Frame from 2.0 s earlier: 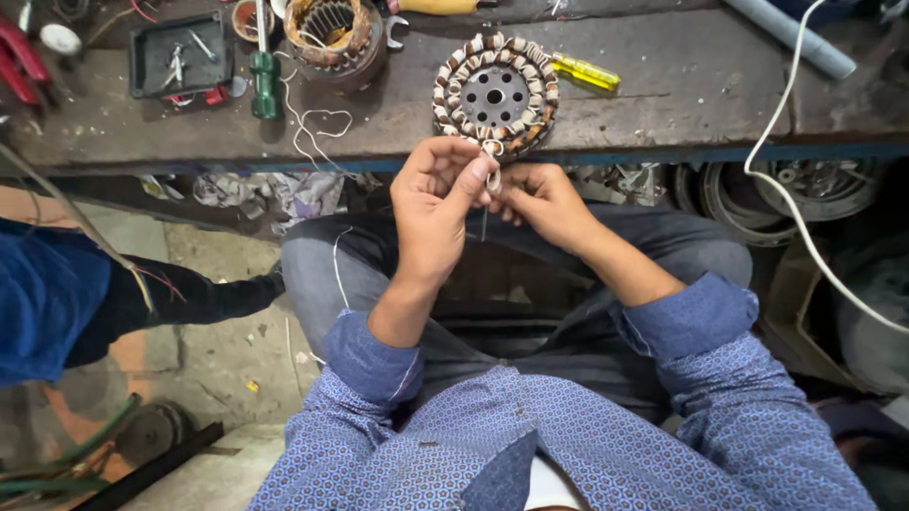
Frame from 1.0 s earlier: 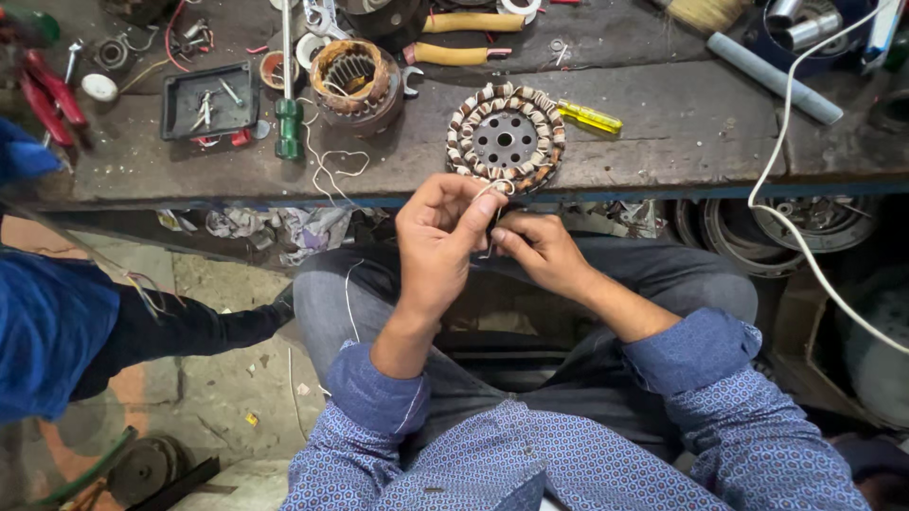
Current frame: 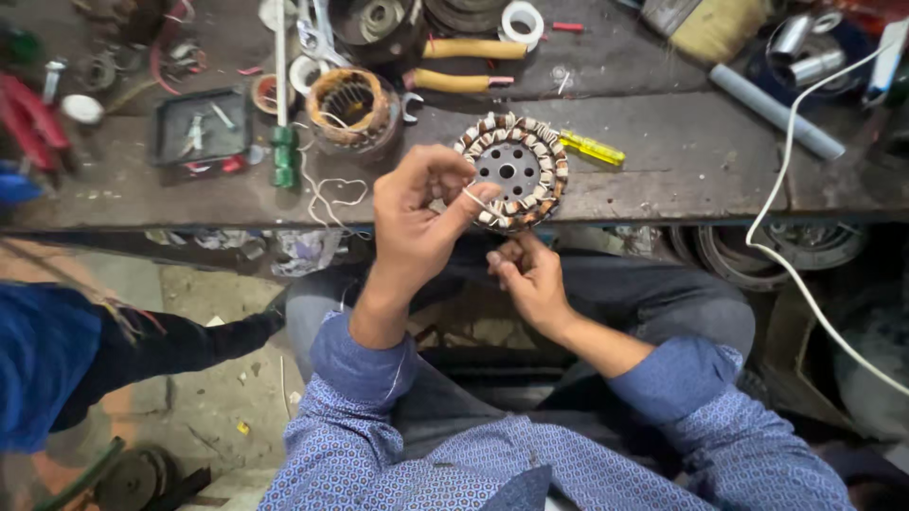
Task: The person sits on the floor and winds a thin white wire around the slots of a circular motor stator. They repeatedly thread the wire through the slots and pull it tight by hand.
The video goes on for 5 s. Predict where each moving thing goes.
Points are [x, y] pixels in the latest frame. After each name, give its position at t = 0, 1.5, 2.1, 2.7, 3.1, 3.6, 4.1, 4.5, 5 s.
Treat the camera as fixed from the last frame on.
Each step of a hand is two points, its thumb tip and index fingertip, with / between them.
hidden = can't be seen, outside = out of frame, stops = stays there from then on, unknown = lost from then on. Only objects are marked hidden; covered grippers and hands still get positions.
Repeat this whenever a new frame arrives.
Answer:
thin white thread: [487, 210] [489, 253] [488, 275] [498, 241] [497, 240] [509, 239] stops
left hand: [495, 183]/[477, 167] [499, 186]/[502, 175] [491, 234]/[508, 213] [495, 228]/[494, 214] [464, 211]/[466, 202] [456, 202]/[456, 192] [481, 208]/[475, 191] [496, 231]/[490, 219] [489, 228]/[492, 216]
right hand: [493, 255]/[496, 251] [464, 320]/[479, 316] [492, 337]/[495, 333] [482, 276]/[501, 262] [501, 250]/[508, 237] [509, 247]/[500, 258] [502, 256]/[522, 274] [502, 261]/[521, 278] [494, 262]/[508, 269]

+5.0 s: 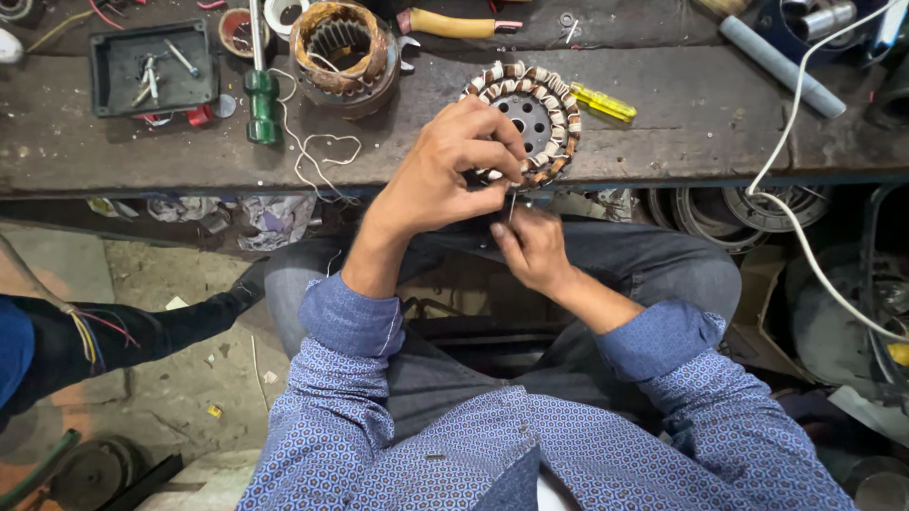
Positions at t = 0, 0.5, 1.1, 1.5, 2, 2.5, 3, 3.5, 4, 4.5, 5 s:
thin white thread: [513, 206] [540, 211] [530, 212] [546, 225] [538, 238] [428, 262] [536, 203] [530, 209] [529, 230] [502, 223] [518, 184]
left hand: [502, 190]/[506, 177] [504, 190]/[505, 172] [512, 187]/[502, 168] [524, 229]/[500, 237] [508, 273]/[506, 278] [318, 269]/[316, 274] [540, 219]/[548, 177] [539, 235]/[552, 176] [526, 207]/[529, 190] [484, 173]/[485, 166] [489, 182]/[492, 169]
right hand: [496, 227]/[509, 234] [550, 222]/[543, 241] [531, 218]/[527, 230] [534, 231]/[529, 228] [580, 189]/[557, 207] [524, 231]/[530, 233] [531, 229]/[549, 219] [547, 219]/[552, 213] [552, 210]/[562, 192] [513, 175]/[519, 152] [532, 152]/[535, 146]

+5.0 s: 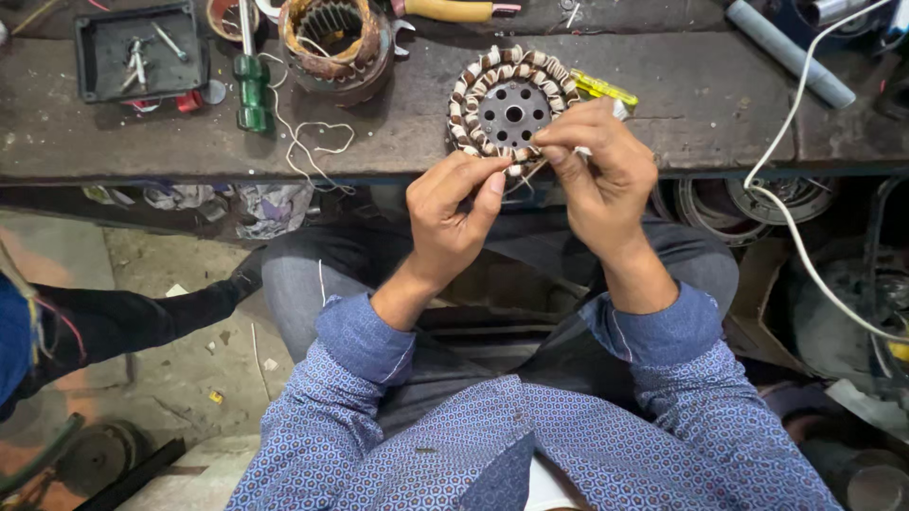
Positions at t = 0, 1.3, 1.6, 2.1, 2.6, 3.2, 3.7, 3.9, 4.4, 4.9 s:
thin white thread: [528, 176] [536, 181] [533, 192] [529, 199] [563, 256] [553, 259] [562, 259] [566, 259] [567, 261] [560, 251]
left hand: [498, 174]/[503, 160] [518, 206]/[524, 184] [525, 219]/[511, 217] [529, 256]/[519, 241] [582, 358]/[555, 334] [562, 325]/[564, 300] [571, 327]/[573, 303] [573, 326]/[578, 304] [575, 331]/[575, 305] [560, 305]/[573, 288]
right hand: [544, 143]/[548, 137] [546, 134]/[546, 127] [542, 141]/[539, 135] [535, 138]/[532, 135] [535, 135]/[531, 133] [521, 147]/[516, 138] [533, 129]/[522, 123] [537, 128]/[526, 123] [545, 121]/[534, 119] [529, 134]/[525, 126]

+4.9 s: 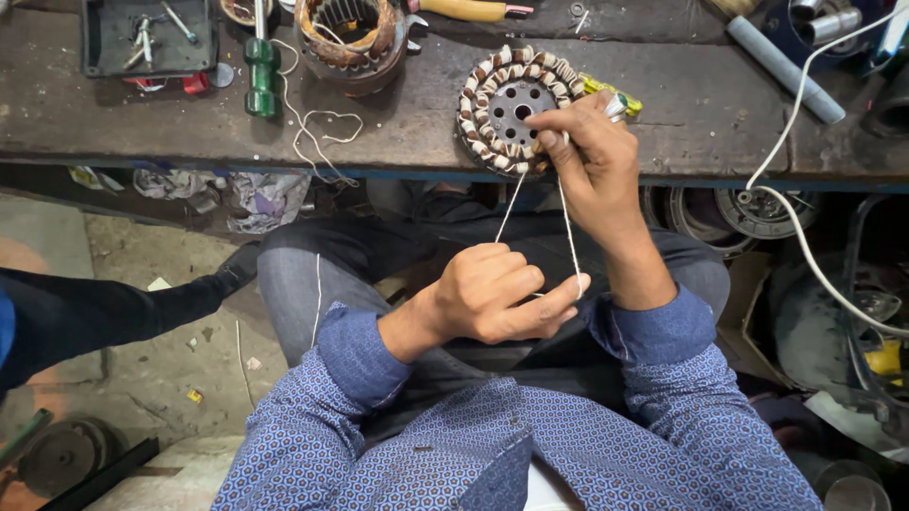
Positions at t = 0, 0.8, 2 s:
thin white thread: [571, 244] [551, 145] [470, 143]
left hand: [569, 298]/[585, 280] [545, 201]/[557, 141] [510, 165]/[490, 95]
right hand: [542, 128]/[539, 119] [556, 137]/[554, 101] [538, 180]/[542, 167]

